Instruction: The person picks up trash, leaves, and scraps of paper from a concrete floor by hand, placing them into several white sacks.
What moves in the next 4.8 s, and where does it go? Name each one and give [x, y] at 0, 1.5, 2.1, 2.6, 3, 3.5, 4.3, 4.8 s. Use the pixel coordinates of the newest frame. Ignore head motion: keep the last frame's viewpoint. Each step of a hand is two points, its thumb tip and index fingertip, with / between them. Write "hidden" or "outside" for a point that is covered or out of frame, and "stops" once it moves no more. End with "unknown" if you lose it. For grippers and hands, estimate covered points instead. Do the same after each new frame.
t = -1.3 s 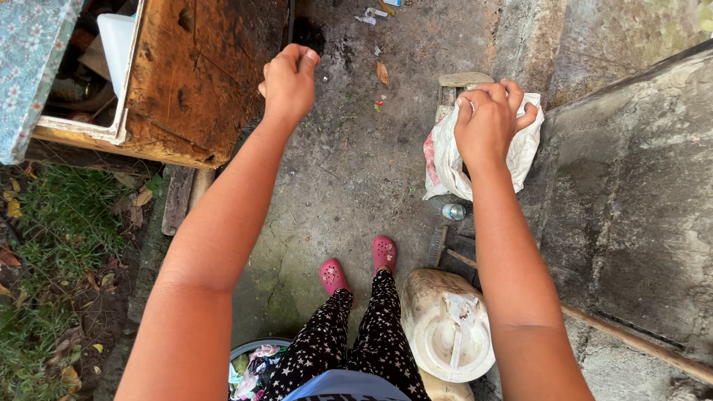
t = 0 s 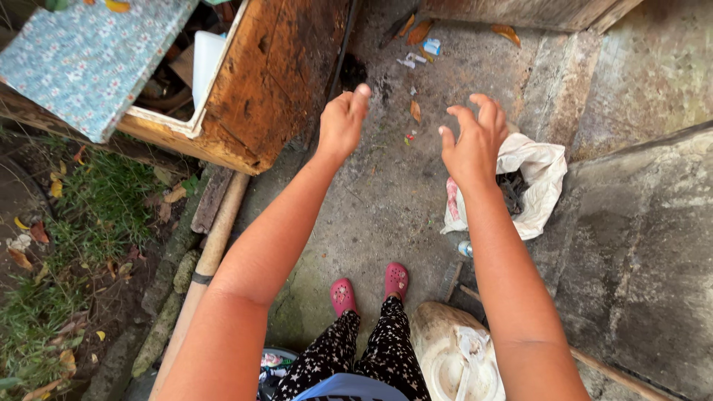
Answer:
large yellow leaf: hidden hidden outside outside outside outside [436, 62] [400, 125]
left hand: [365, 90]/[361, 114] outside outside outside outside outside [427, 101]/[423, 90] [396, 137]/[391, 137]
right hand: [443, 133]/[451, 113] outside outside outside outside outside [433, 108]/[437, 96] [418, 146]/[419, 140]

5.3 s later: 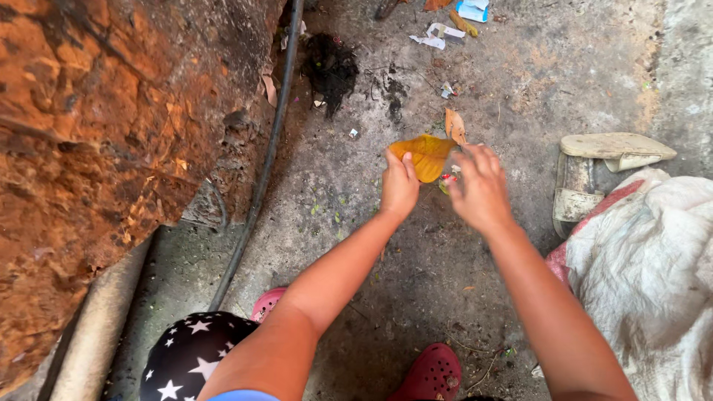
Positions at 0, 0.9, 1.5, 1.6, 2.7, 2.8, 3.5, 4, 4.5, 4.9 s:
large yellow leaf: [423, 155] [315, 29] [340, 36] [340, 37] [335, 42] [340, 45] [376, 57] [351, 67] [294, 40] [284, 42]
left hand: [408, 156]/[399, 155] [340, 67]/[335, 33] [361, 51]/[329, 33] [361, 60]/[322, 39] [341, 68]/[323, 58] [343, 71]/[329, 61] [387, 102]/[369, 71] [369, 102]/[344, 83] [313, 72]/[276, 51] [302, 65]/[275, 64]
right hand: [450, 184]/[456, 155] [380, 135]/[388, 114] [375, 114]/[382, 97] [377, 113]/[384, 96] [386, 125]/[394, 109] [384, 125]/[391, 109] [385, 134]/[401, 112] [385, 149]/[398, 107] [345, 122]/[360, 80] [341, 114]/[357, 76]

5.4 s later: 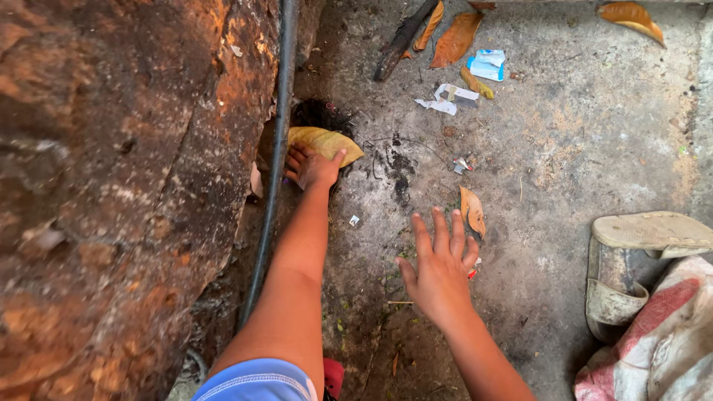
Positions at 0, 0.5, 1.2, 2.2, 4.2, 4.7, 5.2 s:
large yellow leaf: [324, 143] [330, 132] [392, 148] [508, 232] hidden hidden hidden
left hand: [346, 152]/[293, 141] [357, 147]/[307, 134] [381, 163]/[374, 151] [488, 244]/[487, 220] outside/[701, 299] [381, 167]/[378, 164] [394, 193]/[391, 186]
right hand: [399, 260]/[418, 216] [397, 259]/[418, 217] [410, 262]/[430, 222] [497, 366]/[526, 322] outside [494, 354]/[510, 336] [441, 261]/[445, 242]

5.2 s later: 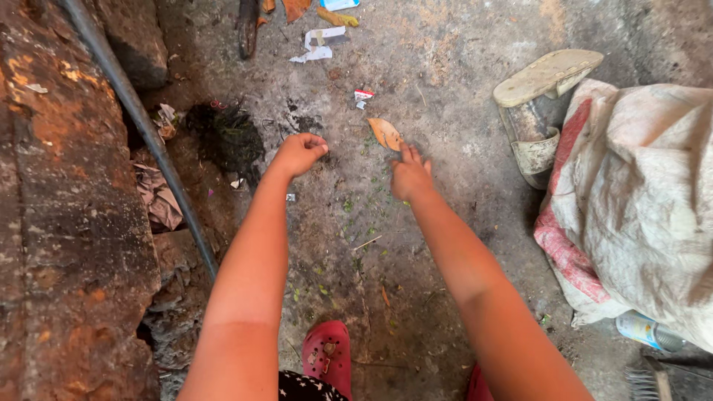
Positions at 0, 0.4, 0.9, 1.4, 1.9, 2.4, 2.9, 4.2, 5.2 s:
small orange dry leaf: [385, 134] [404, 136] [410, 166] [533, 133] outside hidden hidden hidden hidden
small red wrapper scrap: [411, 195] [411, 195] [411, 195] [411, 195] [411, 195] [411, 195] [397, 195] outside hidden
left hand: [325, 150]/[322, 147] [346, 143]/[342, 137] [376, 151]/[372, 141] [489, 139]/[494, 129] [570, 153]/[554, 161] [413, 118]/[403, 120] [350, 112]/[344, 118] [521, 164]/[503, 164] [412, 123]/[407, 122]
right hand: [397, 182]/[393, 166] [413, 178]/[417, 158] [420, 194]/[418, 189] [507, 180]/[517, 175] outside [451, 203]/[451, 198] [405, 198]/[400, 193] outside [419, 186]/[413, 183]

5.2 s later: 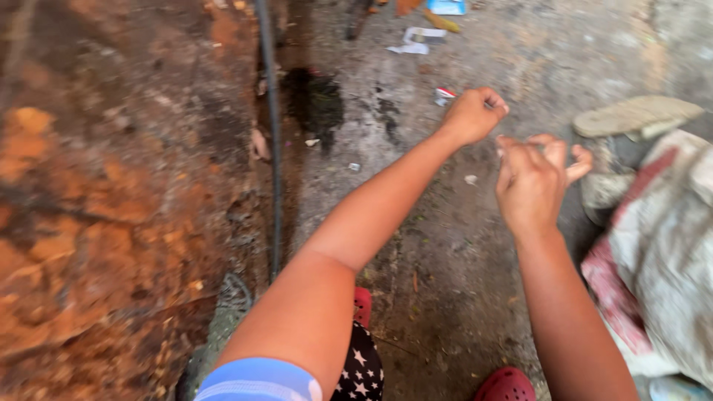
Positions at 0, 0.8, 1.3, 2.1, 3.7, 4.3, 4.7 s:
crumpled grey-white paper: [260, 144] [278, 123] [286, 114] [314, 87] hidden hidden hidden
left hand: [506, 109]/[499, 109] [359, 92]/[326, 96] [321, 107]/[288, 118] [358, 45]/[333, 88] outside [516, 23]/[490, 27] [359, 57]/[338, 67]
right hand: [505, 154]/[501, 149] [380, 116]/[371, 103] [381, 96]/[367, 84] [405, 85]/[390, 66] unknown

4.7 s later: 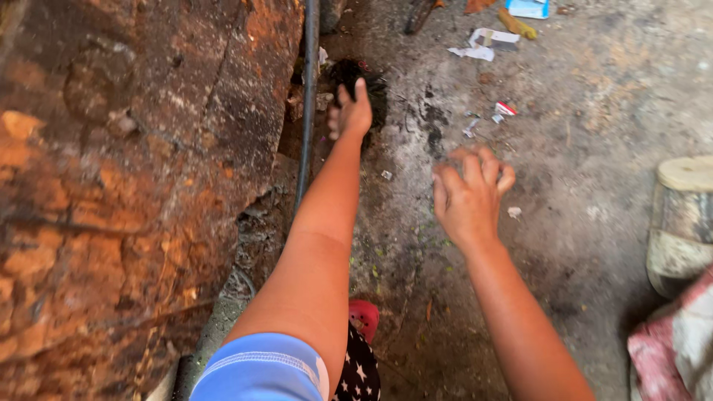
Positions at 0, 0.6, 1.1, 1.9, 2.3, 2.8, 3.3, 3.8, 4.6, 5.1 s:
clear plastic wrapper with green leaf scraps: [323, 59] [323, 59] [323, 59] [335, 36] [372, 26] [542, 80] outside outside stops
left hand: [360, 85]/[338, 90] [331, 99]/[328, 114] [325, 81]/[298, 92] [331, 48]/[328, 49] [374, 47]/[366, 43] [529, 109]/[530, 93] outside outside outside/[694, 58] outside
right hand: [439, 179]/[437, 174] [423, 187]/[422, 181] [425, 182]/[425, 178] [430, 180]/[429, 171] [449, 174]/[448, 169] [578, 205]/[587, 193] unknown

